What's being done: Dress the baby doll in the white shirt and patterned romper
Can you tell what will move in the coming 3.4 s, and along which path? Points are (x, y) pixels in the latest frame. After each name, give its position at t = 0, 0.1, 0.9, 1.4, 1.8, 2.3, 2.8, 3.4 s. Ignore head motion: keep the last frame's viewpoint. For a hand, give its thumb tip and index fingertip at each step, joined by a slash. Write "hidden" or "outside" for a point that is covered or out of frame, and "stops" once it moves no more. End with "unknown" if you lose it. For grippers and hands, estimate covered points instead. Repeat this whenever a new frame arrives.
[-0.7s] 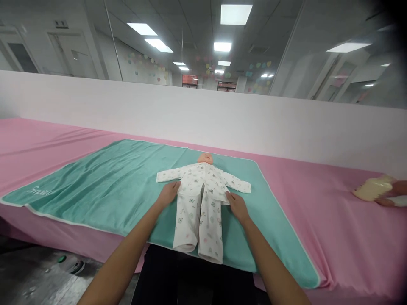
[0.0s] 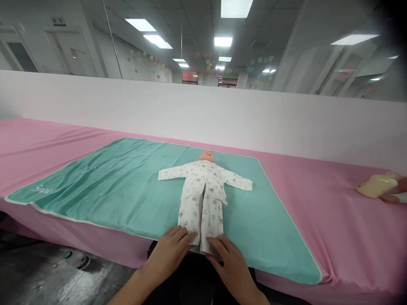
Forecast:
baby doll in white patterned outfit: (203, 193) (203, 193) (205, 196) (207, 178) (209, 176) (209, 178) (209, 178) (209, 173)
right hand: (213, 259)/(208, 243) (215, 255)/(208, 246) (226, 184)/(223, 185) (221, 165)/(223, 164) (221, 164)/(224, 165) (221, 198)/(219, 185) (228, 253)/(228, 237) (218, 210)/(215, 193)

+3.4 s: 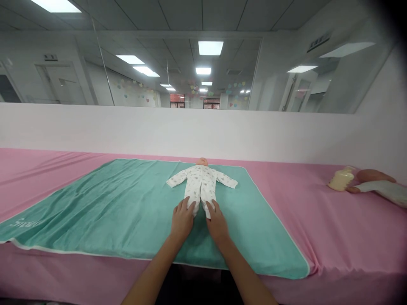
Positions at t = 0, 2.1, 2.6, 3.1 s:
right hand: (212, 217)/(208, 202) (278, 246)/(278, 242) outside/(179, 236) unknown

